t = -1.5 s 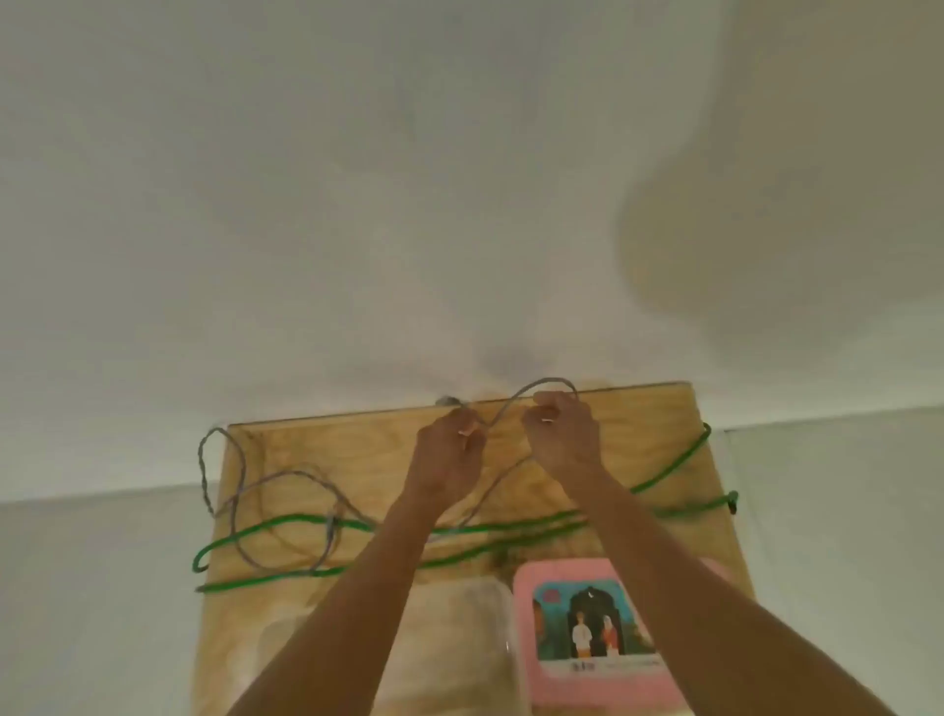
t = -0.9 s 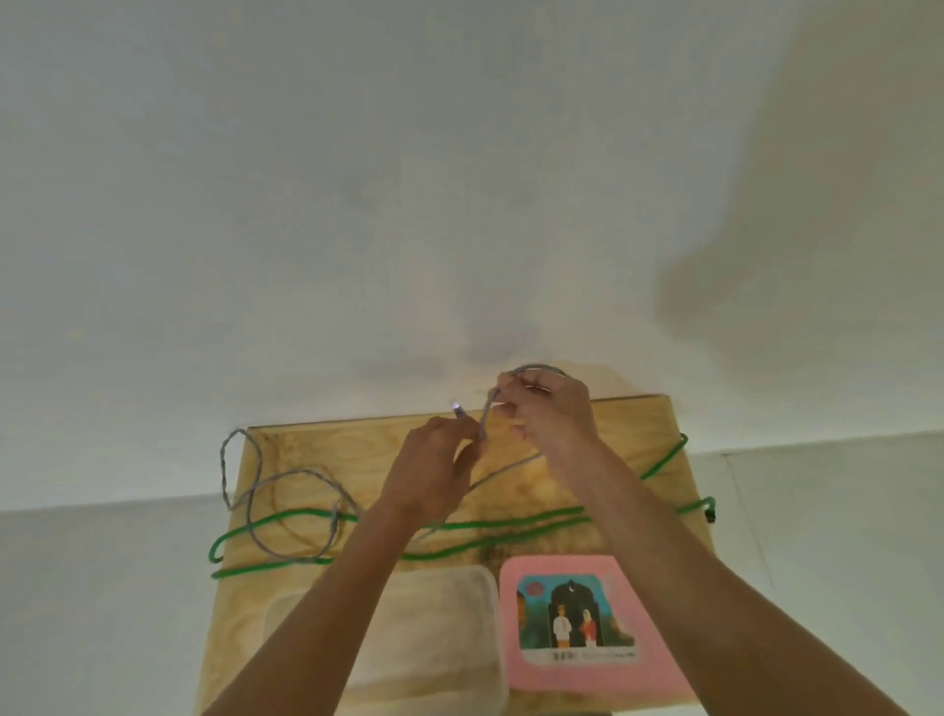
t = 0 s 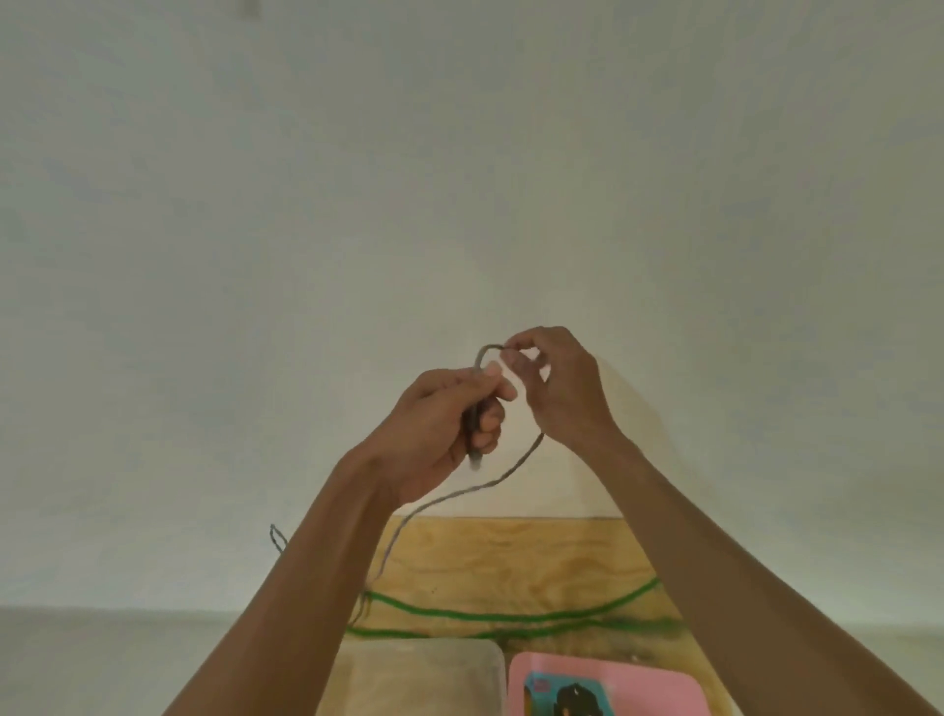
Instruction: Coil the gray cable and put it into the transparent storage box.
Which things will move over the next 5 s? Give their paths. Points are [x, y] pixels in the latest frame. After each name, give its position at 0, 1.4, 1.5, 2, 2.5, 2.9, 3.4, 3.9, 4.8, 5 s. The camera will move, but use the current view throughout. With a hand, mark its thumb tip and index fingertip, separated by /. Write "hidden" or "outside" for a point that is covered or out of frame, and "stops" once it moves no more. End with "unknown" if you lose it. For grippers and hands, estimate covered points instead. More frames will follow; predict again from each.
gray network cable: [472, 487] [478, 407] [475, 392] [396, 341] [419, 340] [366, 273] [418, 352] [385, 323] [350, 324] [394, 382]
left hand: [496, 365]/[513, 400] [439, 278]/[456, 329] [429, 263]/[452, 299] [393, 253]/[416, 274] [416, 275]/[446, 356] [384, 230]/[406, 257] [415, 293]/[457, 352] [411, 303]/[408, 360] [377, 317]/[393, 347] [402, 351]/[410, 418]
right hand: [508, 351]/[506, 351] [430, 230]/[449, 249] [420, 245]/[415, 264] [400, 359]/[425, 389] [419, 286]/[438, 283] [398, 364]/[395, 375] [405, 304]/[414, 325] [407, 373]/[397, 379] [395, 416]/[395, 433] [400, 384]/[413, 391]

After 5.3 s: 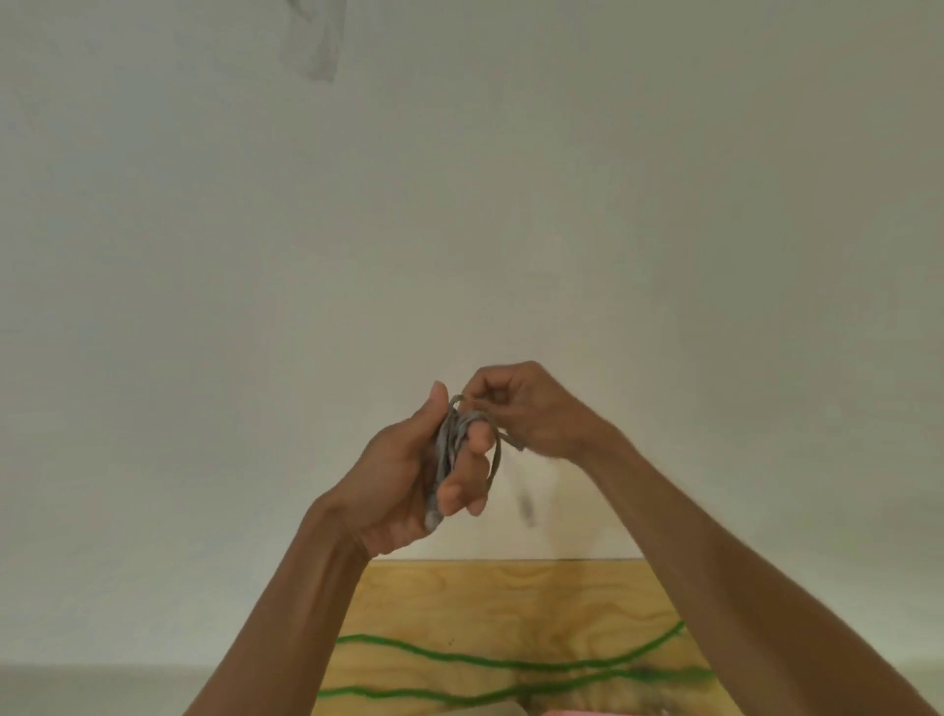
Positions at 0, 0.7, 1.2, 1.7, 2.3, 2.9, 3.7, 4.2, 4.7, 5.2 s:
gray network cable: [450, 446] [377, 402] [457, 446] [419, 419] [453, 472] [469, 461] [459, 444] [465, 437] [462, 446] [442, 464]
left hand: [448, 379]/[490, 448] [375, 352]/[401, 367] [449, 388]/[504, 443] [452, 410]/[451, 453] [444, 405]/[479, 496] [461, 388]/[438, 464] [420, 393]/[439, 430] [427, 389]/[436, 428] [433, 401]/[450, 385] [414, 402]/[425, 447]
right hand: [454, 415]/[464, 419] [450, 467]/[438, 483] [456, 431]/[459, 434] [458, 516]/[436, 498] [465, 420]/[449, 420] [452, 420]/[438, 431] [468, 404]/[430, 407] [468, 392]/[462, 386] [465, 421]/[437, 412] [466, 458]/[435, 425]

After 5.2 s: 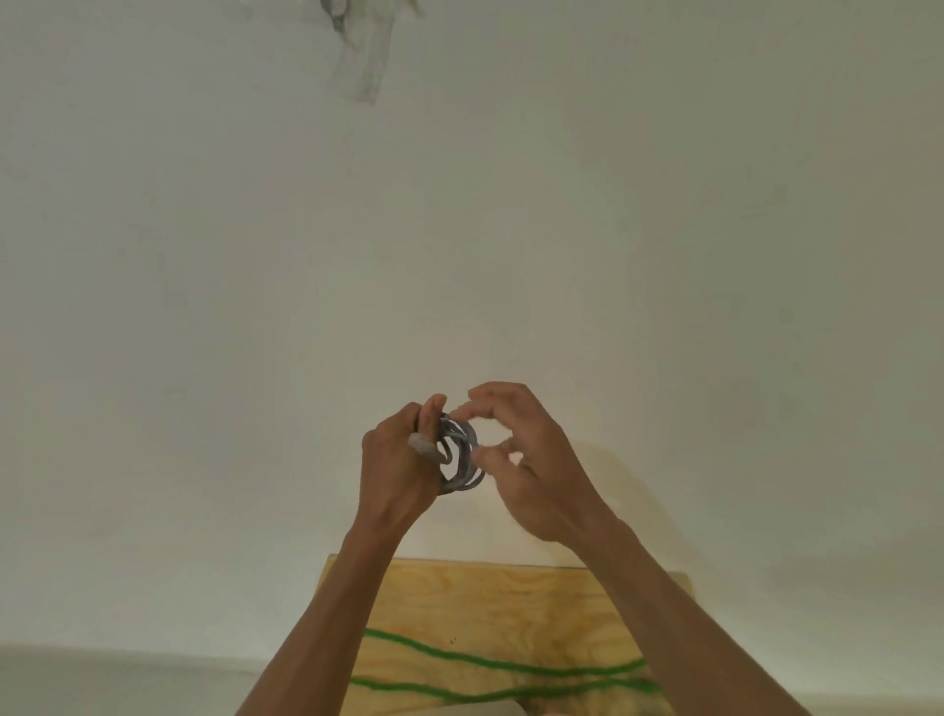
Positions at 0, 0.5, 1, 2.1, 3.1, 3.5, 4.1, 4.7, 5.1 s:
gray network cable: [456, 453] [470, 446] [468, 468] [474, 438] [443, 471] [411, 521] [380, 580] [426, 711] outside
left hand: [432, 395]/[440, 439] [462, 397]/[454, 432] [458, 429]/[465, 457] [453, 424]/[467, 411] [419, 447]/[428, 447] [383, 493]/[398, 490] [357, 546]/[369, 544] [400, 683]/[422, 657] outside
right hand: [479, 447]/[452, 415] [489, 380]/[479, 403] [478, 401]/[470, 427] [461, 454]/[466, 411] [463, 469]/[463, 465] [435, 508]/[432, 512] [396, 570]/[407, 564] [439, 711]/[445, 679] outside

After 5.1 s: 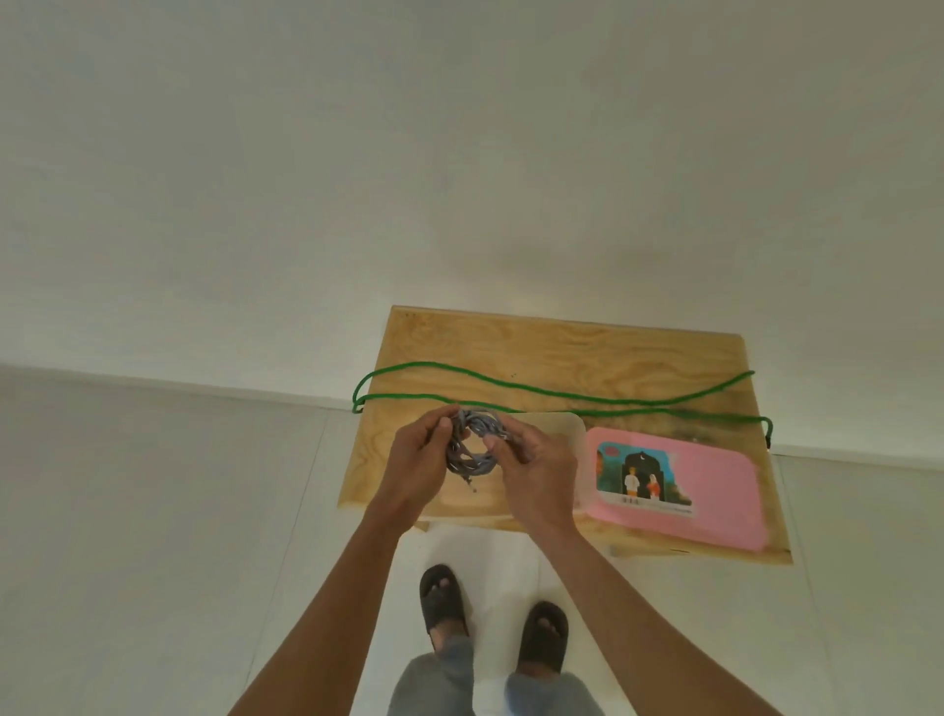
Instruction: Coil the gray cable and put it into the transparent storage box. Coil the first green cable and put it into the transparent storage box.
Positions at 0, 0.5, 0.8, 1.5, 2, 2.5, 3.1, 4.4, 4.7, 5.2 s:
gray network cable: [474, 444] [457, 450] [447, 442] stops
green cable with black plugs: [546, 393] [546, 393] [546, 393] [546, 393] [546, 393] [546, 393] [549, 368] [565, 138] [606, 182] [549, 98]
left hand: [442, 422]/[459, 409] [433, 444]/[418, 411] [431, 433]/[423, 401] [424, 424]/[418, 394] [442, 363]/[438, 344] [510, 369]/[512, 358] [503, 349]/[503, 346] [558, 15]/[580, 73] [591, 192]/[604, 250] [559, 125]/[587, 171]
right hand: [487, 439]/[496, 415] [470, 449]/[476, 438] [458, 441]/[466, 430] [453, 436]/[472, 425] [527, 395]/[533, 383] [616, 391]/[605, 382] [599, 375]/[587, 364] [538, 220]/[524, 229] [629, 36]/[601, 50] [576, 4]/[578, 84]

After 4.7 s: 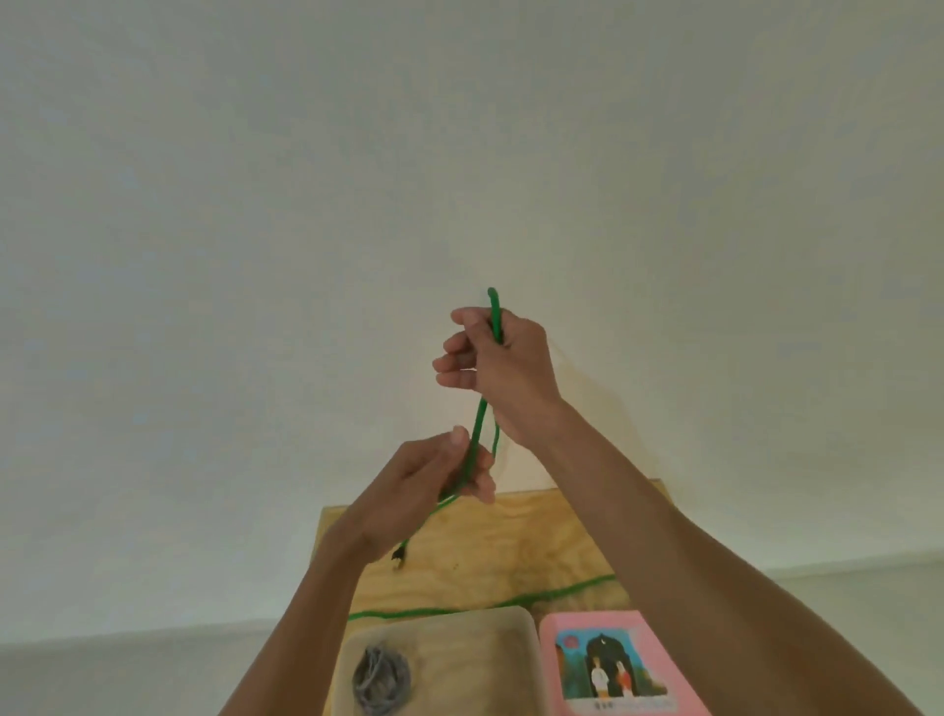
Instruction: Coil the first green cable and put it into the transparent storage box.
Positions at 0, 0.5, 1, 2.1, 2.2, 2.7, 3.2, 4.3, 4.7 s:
green cable with black plugs: [482, 406] [422, 352] [451, 428] [452, 396] [460, 380] [452, 367] [417, 286] [441, 301] [414, 307]
left hand: [462, 431]/[489, 469] [424, 387]/[454, 418] [433, 308]/[471, 331] [422, 315]/[446, 322] [422, 325]/[439, 344] [456, 304]/[474, 370] [425, 240]/[452, 256] [461, 251]/[483, 266] [436, 277]/[454, 296]
right hand: [467, 317]/[451, 324] [424, 303]/[444, 339] [418, 348]/[417, 380] [421, 383]/[434, 407] [427, 375]/[445, 394] [443, 316]/[449, 307] [442, 370]/[426, 369] [461, 364]/[443, 370] [452, 390]/[442, 388]

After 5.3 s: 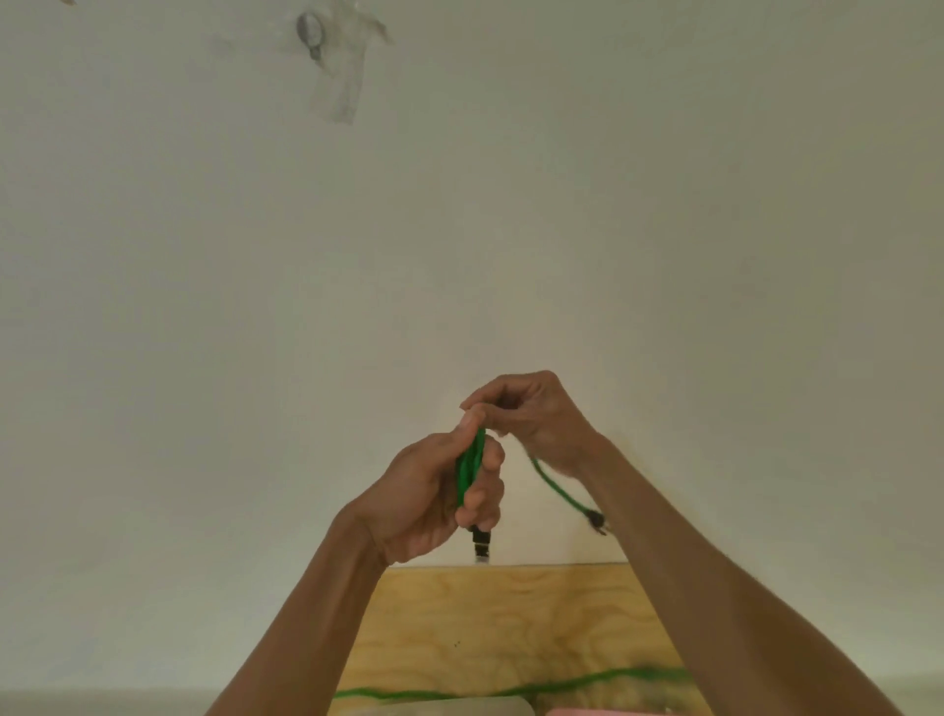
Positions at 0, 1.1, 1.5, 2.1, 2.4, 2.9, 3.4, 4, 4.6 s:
green cable with black plugs: [470, 465] [447, 493] [438, 480] [443, 440] [435, 442] [431, 456] [448, 465] [447, 479] [451, 491]
left hand: [481, 413]/[497, 465] [458, 414]/[478, 489] [451, 406]/[455, 491] [407, 387]/[442, 438] [419, 386]/[445, 428] [405, 408]/[434, 443] [439, 428]/[455, 432] [442, 448]/[443, 459] [448, 469]/[447, 477]
right hand: [464, 414]/[462, 411] [450, 466]/[467, 454] [443, 454]/[451, 456] [438, 427]/[428, 413] [438, 442]/[428, 429] [429, 451]/[437, 440] [443, 447]/[455, 430] [451, 468]/[454, 435] [459, 478]/[466, 459]

